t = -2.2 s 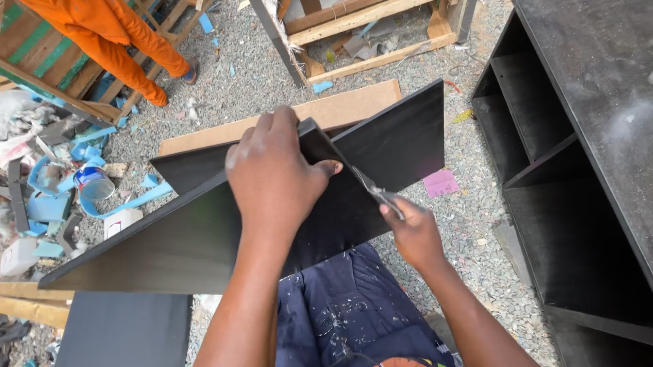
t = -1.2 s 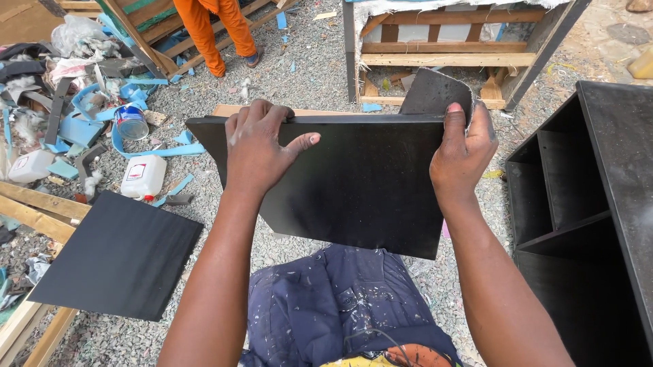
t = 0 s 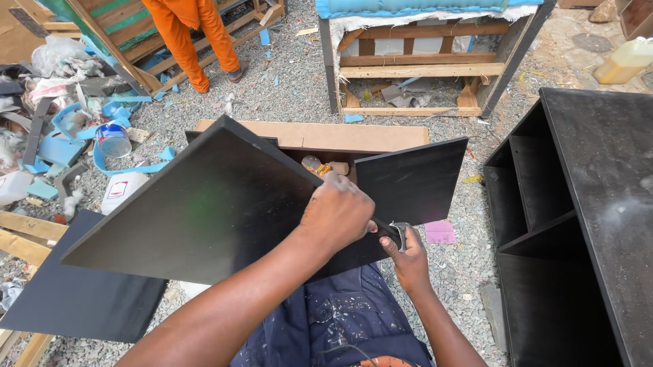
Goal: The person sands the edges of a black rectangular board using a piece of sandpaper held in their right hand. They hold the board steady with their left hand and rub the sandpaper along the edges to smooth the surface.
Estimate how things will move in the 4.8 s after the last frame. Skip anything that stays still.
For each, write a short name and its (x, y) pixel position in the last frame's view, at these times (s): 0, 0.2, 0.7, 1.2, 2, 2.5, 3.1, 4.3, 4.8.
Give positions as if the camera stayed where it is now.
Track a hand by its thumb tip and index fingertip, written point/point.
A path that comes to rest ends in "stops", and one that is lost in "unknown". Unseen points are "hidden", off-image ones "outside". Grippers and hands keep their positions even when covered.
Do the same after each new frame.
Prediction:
black rectangular board: (230, 214) (246, 201) (244, 222) (252, 223) (302, 199) (292, 203) (304, 203) (306, 197) (316, 196)
dark gray sandpaper piece: (398, 232) (397, 233) (386, 226) (423, 211) (397, 227) (388, 222) (397, 233) (393, 227) (392, 225)
left hand: (372, 222)/(349, 206) (385, 225)/(365, 208) (274, 132)/(211, 75) (319, 129)/(263, 140) (297, 103)/(287, 121) (288, 100)/(279, 122) (297, 103)/(286, 127) (293, 102)/(288, 129) (315, 103)/(308, 122)
right hand: (379, 237)/(389, 229) (377, 232)/(386, 225) (371, 229)/(375, 219) (433, 210)/(430, 210) (410, 245)/(399, 241) (392, 235)/(390, 223) (409, 248)/(398, 247) (399, 239)/(394, 244) (400, 239)/(391, 237)

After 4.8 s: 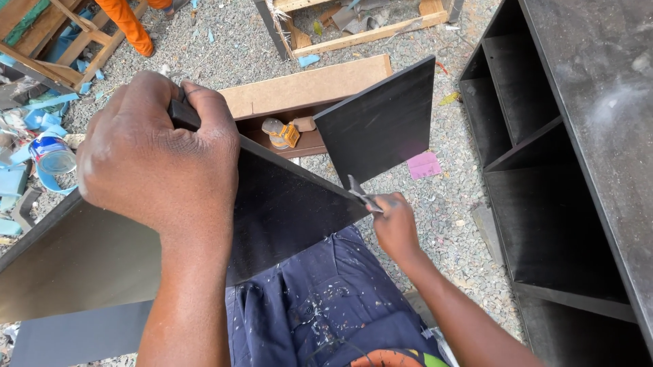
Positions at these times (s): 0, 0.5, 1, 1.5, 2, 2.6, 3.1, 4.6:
black rectangular board: (230, 229) (238, 227) (234, 229) (219, 218) (218, 227) (190, 229) (166, 247) (197, 223)
dark gray sandpaper piece: (363, 195) (362, 195) (354, 198) (387, 205) (359, 200) (360, 191) (323, 172) (388, 219)
left hand: (186, 96)/(178, 131) (193, 94)/(185, 127) (183, 96)/(178, 137) (141, 100)/(140, 130) (164, 102)/(165, 140) (254, 82)/(257, 112) (221, 85)/(220, 119) (134, 105)/(123, 141)
right hand: (375, 208)/(365, 208) (369, 213)/(363, 203) (372, 219)/(353, 199) (391, 210)/(388, 211) (367, 214)/(357, 209) (368, 203)/(374, 221) (332, 186)/(324, 175) (399, 231)/(388, 228)

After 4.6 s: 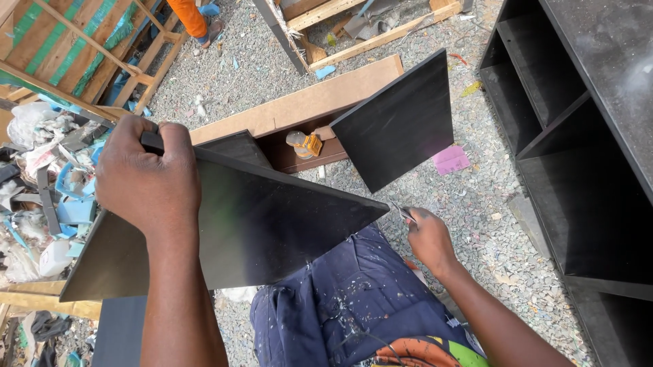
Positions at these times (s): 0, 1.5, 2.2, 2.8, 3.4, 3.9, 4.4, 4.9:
black rectangular board: (219, 224) (234, 196) (236, 197) (200, 228) (178, 259) (185, 233) (178, 246) (188, 239)
dark gray sandpaper piece: (404, 214) (349, 196) (352, 175) (322, 172) (293, 181) (266, 193) (175, 149) (326, 176)
left hand: (163, 132)/(157, 161) (163, 69)/(217, 109) (196, 59)/(234, 104) (245, 142)/(218, 126) (191, 149)/(186, 168) (201, 189)/(172, 167) (219, 187)/(185, 163) (201, 176)/(190, 164)
right hand: (416, 225)/(405, 223) (330, 198)/(345, 171) (333, 172)/(348, 154) (292, 182)/(313, 172) (268, 192)/(282, 180) (255, 194)/(258, 190) (190, 163)/(190, 176) (324, 153)/(326, 155)

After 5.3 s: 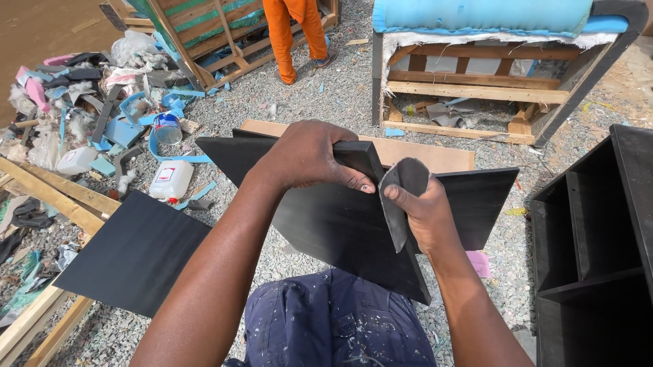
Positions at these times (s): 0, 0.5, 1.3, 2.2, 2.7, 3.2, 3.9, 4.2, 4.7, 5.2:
black rectangular board: (326, 212) (316, 216) (310, 209) (293, 219) (294, 220) (294, 214) (294, 211) (289, 211) (285, 210) (284, 202)
dark gray sandpaper piece: (402, 194) (404, 176) (421, 201) (455, 197) (458, 161) (453, 162) (451, 133) (442, 153) (436, 167) (432, 184)
left hand: (375, 195)/(358, 159) (380, 197)/(361, 161) (404, 179)/(352, 162) (431, 178)/(398, 148) (432, 177)/(398, 155) (431, 173)/(396, 149) (430, 171)/(386, 157) (417, 167)/(385, 147) (412, 165)/(379, 146) (410, 161)/(375, 139)
right hand: (384, 182)/(396, 184) (385, 164)/(393, 154) (419, 214)/(415, 210) (451, 193)/(443, 198) (456, 162)/(476, 161) (452, 165)/(447, 179) (450, 136)/(444, 131) (440, 158)/(433, 162) (435, 165)/(428, 166) (427, 182)/(429, 177)

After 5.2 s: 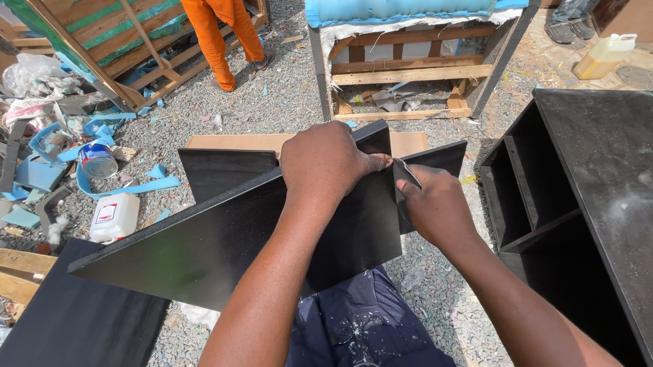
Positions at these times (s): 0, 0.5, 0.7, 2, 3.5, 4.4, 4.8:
black rectangular board: (260, 229) (257, 225) (260, 226) (260, 223) (275, 222) (262, 219) (288, 213)
dark gray sandpaper piece: (405, 178) (390, 152) (375, 114) (382, 119) (443, 201) (401, 155) (400, 273)
left hand: (384, 162)/(343, 145) (378, 153)/(335, 135) (380, 150)/(335, 136) (375, 150)/(331, 133) (384, 150)/(354, 118) (378, 145)/(347, 116) (364, 138)/(324, 124)
right hand: (401, 178)/(400, 172) (392, 156)/(394, 149) (388, 139)/(385, 138) (390, 131)/(391, 126) (452, 196)/(453, 209) (401, 154)/(390, 146) (409, 259)/(413, 267)

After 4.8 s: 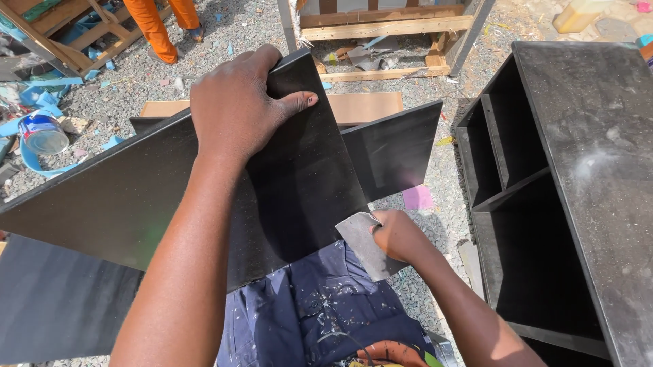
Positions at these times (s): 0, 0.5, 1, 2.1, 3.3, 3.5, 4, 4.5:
black rectangular board: (230, 189) (233, 195) (194, 193) (197, 186) (196, 196) (190, 191) (195, 194) (202, 183)
dark gray sandpaper piece: (365, 243) (302, 167) (339, 213) (367, 211) (352, 139) (355, 158) (356, 148) (352, 148)
left hand: (315, 98)/(266, 82) (315, 99)/(270, 81) (313, 112)/(294, 62) (333, 116)/(294, 75) (341, 122)/(294, 94) (336, 121)/(289, 90) (340, 80)/(291, 83) (313, 61)/(281, 76)
right hand: (375, 228)/(379, 236) (321, 163)/(331, 172) (353, 208)/(349, 214) (380, 206)/(390, 199) (350, 140)/(337, 137) (347, 165)/(350, 152) (349, 150)/(345, 140) (354, 152)/(346, 143)

